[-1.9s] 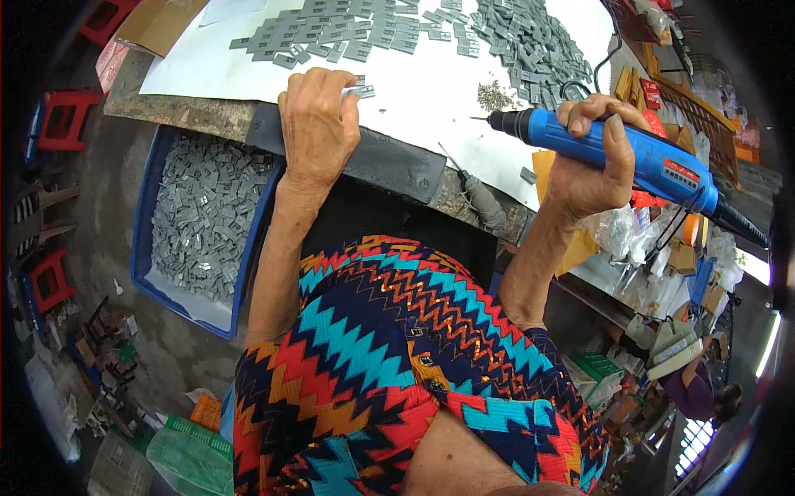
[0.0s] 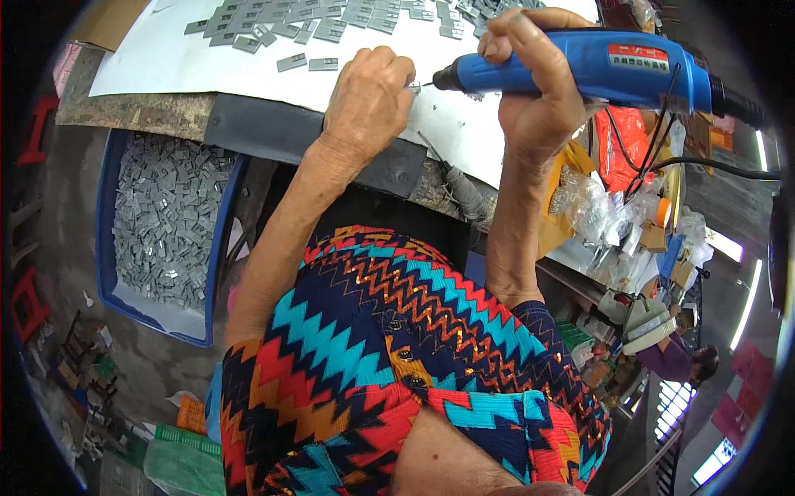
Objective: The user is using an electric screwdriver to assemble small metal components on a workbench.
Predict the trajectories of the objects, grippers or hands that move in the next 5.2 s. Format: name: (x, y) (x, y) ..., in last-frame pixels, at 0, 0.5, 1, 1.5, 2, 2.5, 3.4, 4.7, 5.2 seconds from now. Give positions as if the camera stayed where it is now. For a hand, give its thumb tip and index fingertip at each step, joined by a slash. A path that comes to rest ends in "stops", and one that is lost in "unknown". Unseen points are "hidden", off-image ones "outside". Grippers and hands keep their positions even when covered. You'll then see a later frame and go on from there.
blue electric screwdriver: (590, 68) (571, 53) (566, 55) (559, 61) (549, 49) (567, 84) (605, 148) (622, 183) (625, 190)
left hand: (403, 89)/(405, 78) (407, 92)/(407, 78) (406, 91)/(406, 77) (405, 90)/(401, 80) (405, 90)/(397, 85) (407, 89)/(405, 83) (406, 92)/(404, 78) (401, 120)/(410, 110) (424, 107)/(432, 122)
right hand: (529, 25)/(542, 9) (495, 15)/(516, 1) (490, 20)/(511, 6) (464, 31)/(494, 18) (438, 44)/(467, 24) (457, 66)/(497, 36) (556, 111)/(572, 86) (618, 162)/(630, 121) (620, 165)/(643, 135)

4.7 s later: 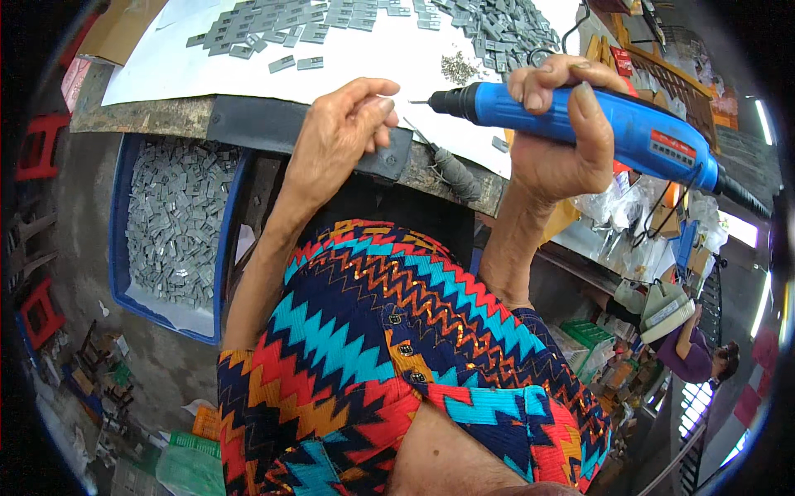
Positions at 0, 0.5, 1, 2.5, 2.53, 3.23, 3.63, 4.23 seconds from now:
blue electric screwdriver: (596, 126) (602, 133) hidden (598, 144) (599, 144) (578, 81) (549, 50) (526, 39)
small gray slotted plate: (311, 63) (311, 63) (311, 63) (312, 63) (313, 62) (397, 85) stops
left hand: (383, 104)/(393, 96) (404, 91)/(416, 107) (408, 97)/(418, 114) (308, 62)/(310, 49) (308, 63)/(310, 50) (388, 87)/(391, 75) stops
right hand: (588, 105)/(590, 63) (591, 109)/(608, 75) unknown

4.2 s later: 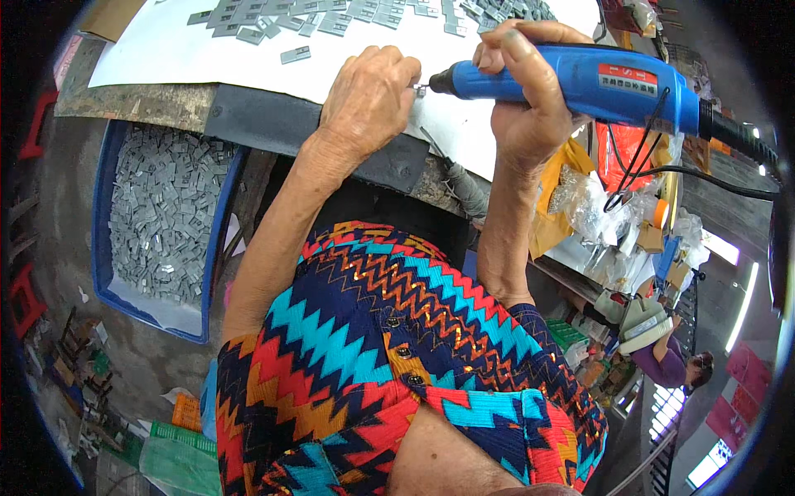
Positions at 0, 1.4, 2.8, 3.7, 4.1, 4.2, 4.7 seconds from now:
blue electric screwdriver: (576, 81) (571, 99) (613, 173) (615, 184) (619, 202) (620, 192) (627, 188)
small gray slotted plate: (296, 55) (296, 55) (296, 55) (296, 55) (292, 52) (280, 53) (387, 74)
left hand: (406, 89)/(411, 78) (409, 87)/(409, 78) (408, 91)/(405, 82) (152, 179)/(146, 171) (292, 54)/(293, 42) (289, 54)/(290, 43) (377, 76)/(379, 68)
right hand: (522, 47)/(528, 27) (499, 58)/(518, 42) (551, 140)/(593, 113) (604, 166)/(622, 141) (604, 177)/(627, 156) (606, 170)/(630, 152) (607, 148)/(625, 138)

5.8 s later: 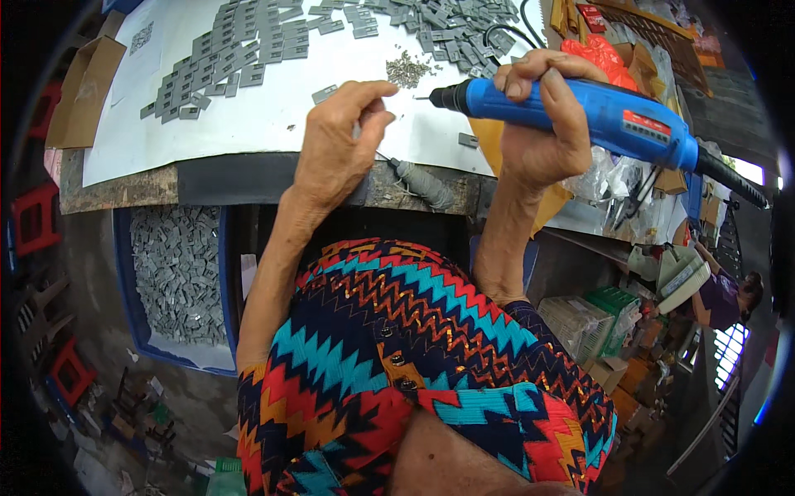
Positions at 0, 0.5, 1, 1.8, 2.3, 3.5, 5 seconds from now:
blue electric screwdriver: (584, 117) (590, 127) (591, 129) (586, 124) (575, 122) (493, 34) (419, 9)
left hand: (383, 115)/(392, 91) (394, 123)/(403, 109) (397, 130)/(399, 122) (400, 131)/(400, 123) (398, 136)/(399, 126) (329, 97)/(322, 85) (332, 98)/(327, 88)
right hand: (552, 79)/(568, 60) (563, 105)/(568, 62) (589, 117)/(585, 66) (575, 102)/(583, 66) (561, 109)/(554, 54) (423, 24)/outside (333, 19)/outside

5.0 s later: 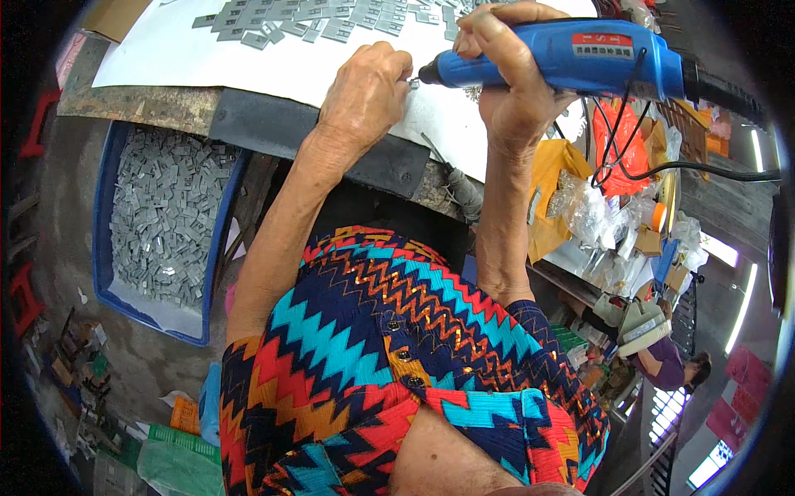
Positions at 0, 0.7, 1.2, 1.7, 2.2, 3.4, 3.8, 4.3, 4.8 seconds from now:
blue electric screwdriver: (562, 58) (555, 58) (555, 56) (570, 100) (643, 215) (614, 144) (627, 178) (628, 187) (632, 188)
left hand: (400, 84)/(401, 73) (398, 84)/(402, 71) (406, 82)/(404, 74) (405, 86)/(399, 77) (402, 82)/(401, 71) (136, 212)/(133, 209) (341, 112)/(345, 99) (465, 109)/(460, 95) (466, 107)/(463, 95)
right hand: (487, 23)/(512, 11) (454, 29)/(482, 17) (457, 37)/(483, 17) (476, 74)/(502, 44) (625, 189)/(657, 165) (590, 105)/(601, 100) (606, 136)/(622, 127) (609, 145)/(632, 130) (616, 149)/(636, 136)

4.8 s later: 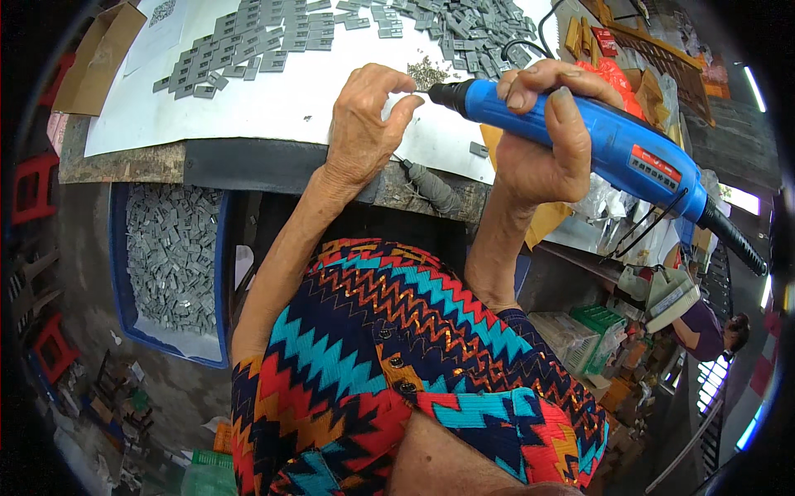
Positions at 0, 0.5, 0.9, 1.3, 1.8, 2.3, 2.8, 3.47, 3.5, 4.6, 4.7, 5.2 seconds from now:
blue electric screwdriver: (594, 139) (599, 144) (603, 144) (601, 140) (601, 140) (600, 141) (599, 141) (535, 53) (525, 48) (467, 25) (478, 26) (506, 40)
small gray slotted plate: (319, 45) (319, 45) (319, 45) (319, 45) (319, 45) (322, 44) (333, 55) (356, 95) (356, 96) (361, 96) (360, 97) hidden
left hand: (414, 101)/(407, 89) (413, 102)/(409, 93) (413, 102)/(412, 94) (414, 106)/(415, 100) (414, 109)/(416, 98) (306, 62)/(321, 43) (320, 64)/(333, 51) (350, 99)/(348, 90) (351, 99)/(349, 90) (359, 99)/(354, 85) stops
right hand: (559, 97)/(583, 75) (573, 108)/(598, 81) stops

